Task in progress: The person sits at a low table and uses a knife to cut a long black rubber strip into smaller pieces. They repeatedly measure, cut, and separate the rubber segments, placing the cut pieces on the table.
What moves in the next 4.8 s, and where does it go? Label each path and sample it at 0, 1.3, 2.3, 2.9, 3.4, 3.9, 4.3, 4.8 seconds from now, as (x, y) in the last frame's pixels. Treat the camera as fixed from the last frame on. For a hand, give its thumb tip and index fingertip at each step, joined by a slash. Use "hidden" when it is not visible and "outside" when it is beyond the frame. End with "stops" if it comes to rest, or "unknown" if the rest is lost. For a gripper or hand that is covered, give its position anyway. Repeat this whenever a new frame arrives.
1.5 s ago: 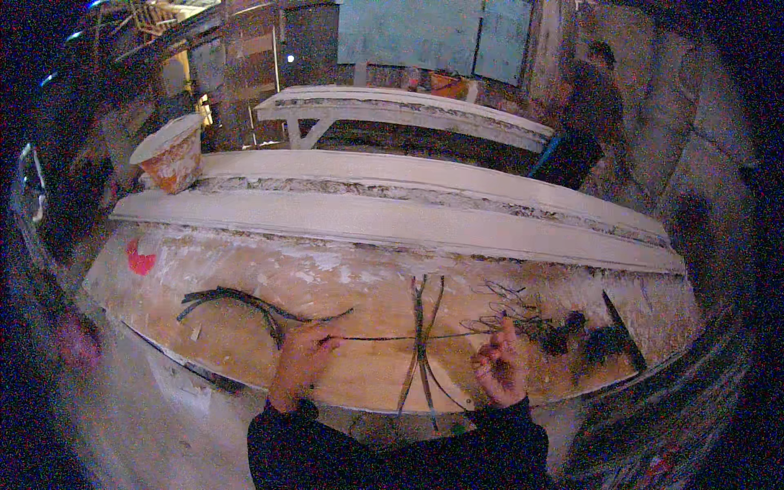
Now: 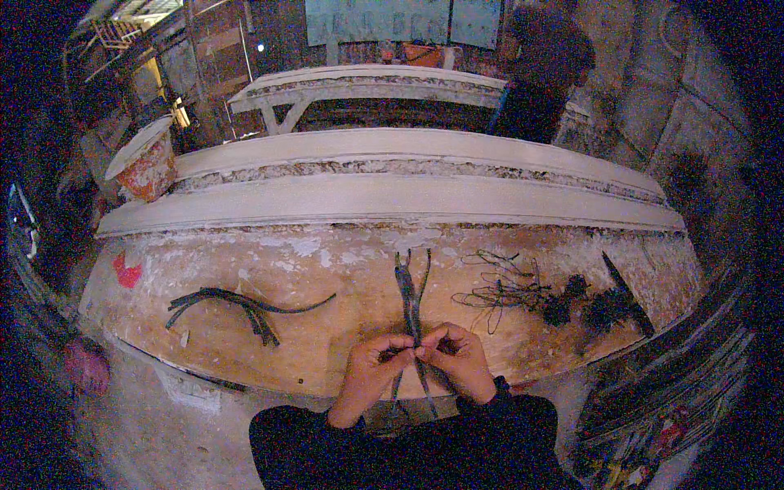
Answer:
thin black rubber strip: (405, 300) (385, 304) (392, 311) (424, 333) (441, 326) (415, 352) stops
left hand: (412, 353)/(412, 344) (401, 342)/(402, 345) (411, 356)/(399, 350) (400, 374)/(389, 349) (403, 365)/(392, 337) (404, 361)/(403, 351) (409, 359)/(404, 350) (404, 356)/(386, 337)
right hand: (420, 353)/(425, 349) (415, 370)/(409, 357) (421, 359)/(421, 355) (411, 383)/(406, 384) (420, 370)/(413, 358) (415, 360)/(414, 353) (418, 352)/(420, 345) (420, 355)/(419, 342)

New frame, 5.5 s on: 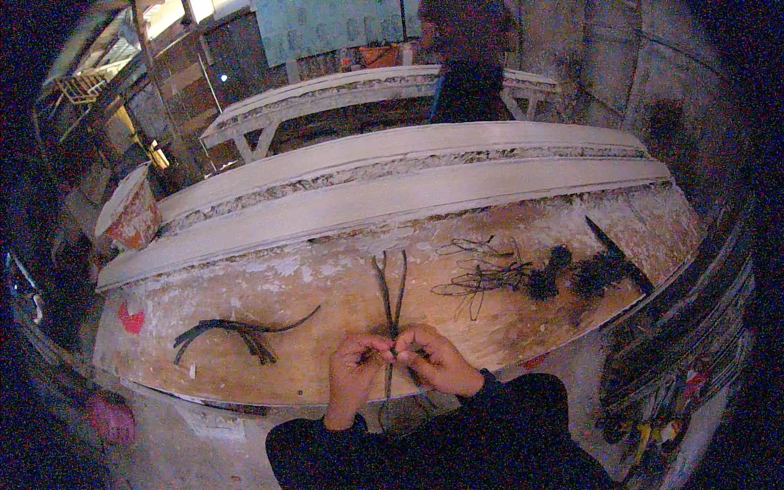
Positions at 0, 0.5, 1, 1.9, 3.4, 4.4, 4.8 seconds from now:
thin black rubber strip: (394, 354) (397, 353) (398, 350) (399, 350) (395, 363) (403, 371) (402, 373)
left hand: (390, 352)/(387, 346) (391, 350)/(390, 346) (391, 352)/(390, 345) (395, 355)/(395, 342) (393, 354)/(390, 357) (395, 378)/(395, 368) (392, 374)/(395, 369)
right hand: (399, 356)/(400, 355) (404, 355)/(404, 350) (404, 350)/(404, 345) (405, 353)/(406, 350) (402, 367)/(402, 362) (406, 378)/(412, 367) (407, 385)/(421, 370)

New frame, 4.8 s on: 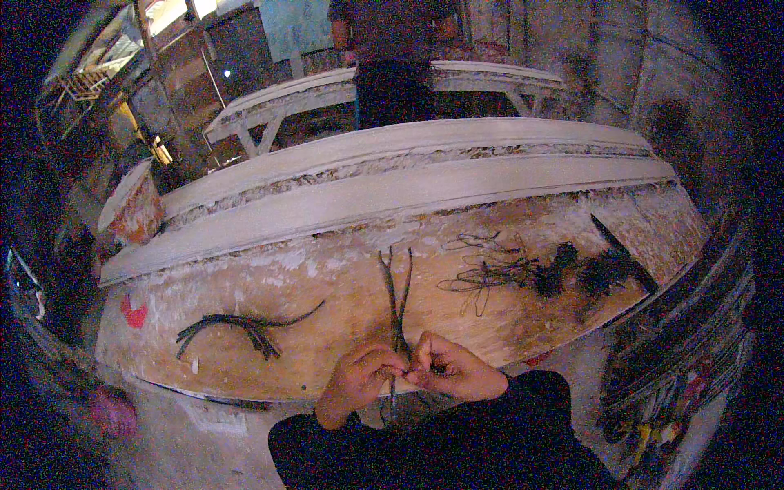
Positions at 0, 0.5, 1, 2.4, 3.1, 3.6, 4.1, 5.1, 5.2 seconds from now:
thin black rubber strip: (407, 370) (425, 335) (414, 353) (383, 372) (444, 487) outside (455, 435) (434, 357) (443, 361)
left hand: (397, 370)/(400, 365) (421, 373)/(401, 326) (394, 353)/(391, 336) (369, 339)/(363, 336) outside outside (430, 468)/(419, 464) (423, 373)/(414, 366) (447, 403)/(440, 394)
right hand: (412, 382)/(426, 367) (415, 355)/(412, 335) (441, 347)/(432, 344) (420, 416)/(403, 409) (452, 466)/(448, 460) outside (468, 415)/(474, 405) (445, 344)/(455, 344) (455, 334)/(463, 334)

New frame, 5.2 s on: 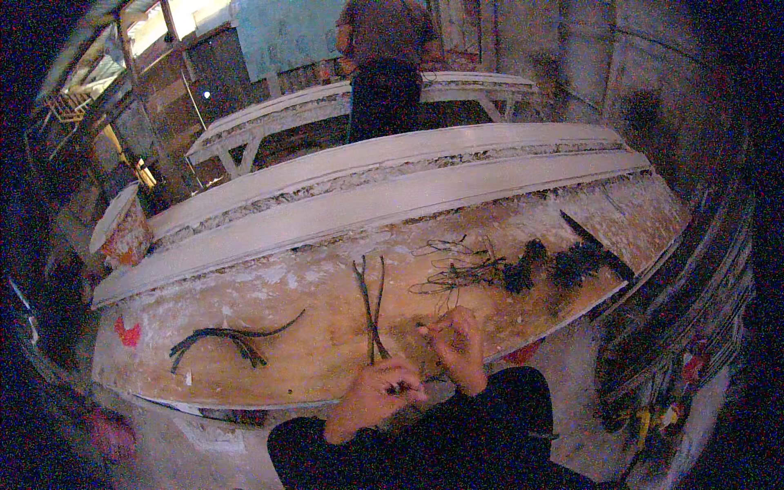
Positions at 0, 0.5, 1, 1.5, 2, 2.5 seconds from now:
thin black rubber strip: (418, 358) (414, 351) (381, 372) (431, 367) (361, 370) (427, 378)
left hand: (424, 397)/(416, 389) (396, 377)/(378, 375) (361, 353)/(359, 350) (435, 405)/(418, 400) (349, 348)/(344, 347) (428, 415)/(427, 410)
right hand: (427, 332)/(435, 332) (435, 340)/(437, 337) (402, 415)/(393, 405) (440, 336)/(443, 329) (391, 414)/(381, 403) (432, 349)/(438, 344)

